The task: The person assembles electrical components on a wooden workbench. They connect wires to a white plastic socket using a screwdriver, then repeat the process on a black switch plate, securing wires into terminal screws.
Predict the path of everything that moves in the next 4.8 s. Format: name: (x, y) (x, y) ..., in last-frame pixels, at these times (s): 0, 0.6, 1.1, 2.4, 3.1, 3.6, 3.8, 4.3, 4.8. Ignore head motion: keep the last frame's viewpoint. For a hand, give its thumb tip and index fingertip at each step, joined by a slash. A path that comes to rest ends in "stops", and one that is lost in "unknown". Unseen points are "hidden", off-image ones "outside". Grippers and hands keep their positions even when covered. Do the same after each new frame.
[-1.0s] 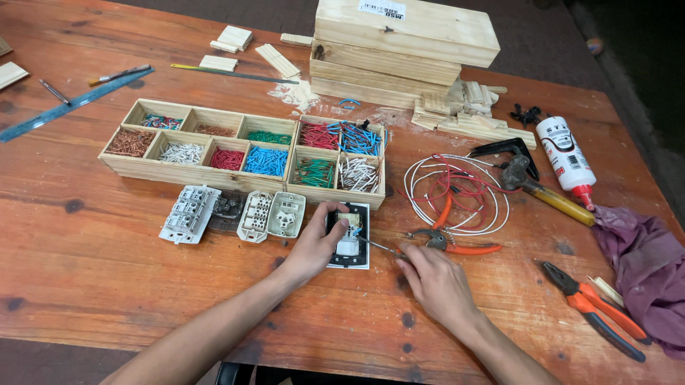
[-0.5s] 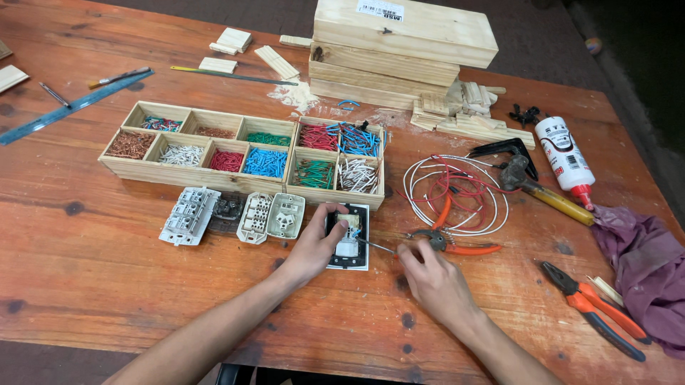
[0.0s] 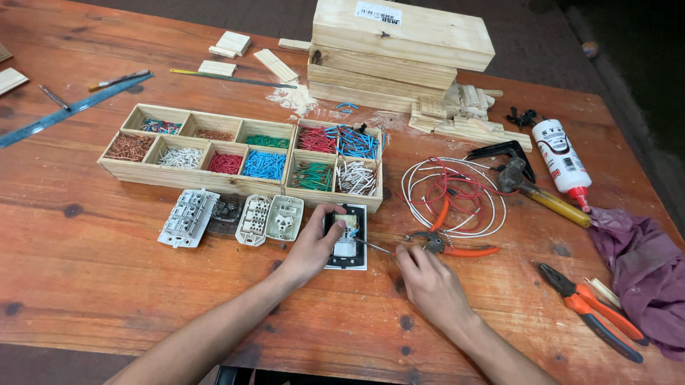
black switch plate with white frame: (346, 236) (346, 237) (345, 238) (348, 238) (347, 236) (351, 248) (354, 258) (361, 244) (339, 244)
left hand: (342, 221)/(344, 216) (342, 221)/(345, 215) (341, 222)/(344, 215) (343, 225)/(348, 214) (343, 225)/(348, 214) (357, 228)/(349, 206) (353, 224)/(352, 217) (347, 237)/(347, 216) (324, 222)/(324, 204)
right hand: (408, 266)/(399, 248) (396, 265)/(397, 250) (400, 261)/(408, 256) (371, 196)/(368, 189) (371, 165)/(367, 158) (367, 261)/(366, 234) (376, 265)/(375, 255) (360, 270)/(370, 256) (351, 272)/(345, 254)

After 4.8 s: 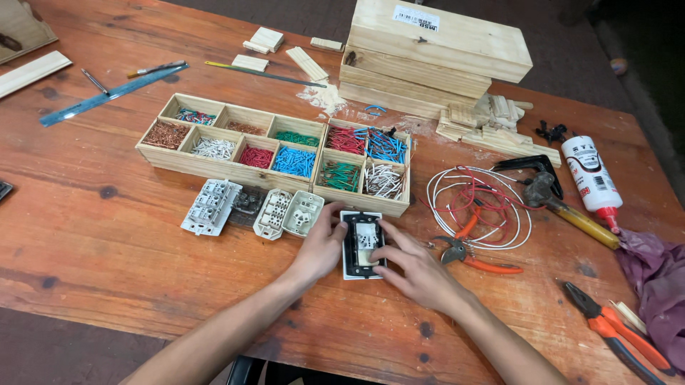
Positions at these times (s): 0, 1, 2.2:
black switch plate with white frame: (363, 245) (326, 232) (320, 232)
left hand: (347, 222)/(348, 204) (331, 238)/(338, 216) (383, 301)/(368, 244)
right hand: (374, 274)/(368, 256) (332, 257)/(331, 238) (420, 282)/(439, 246)

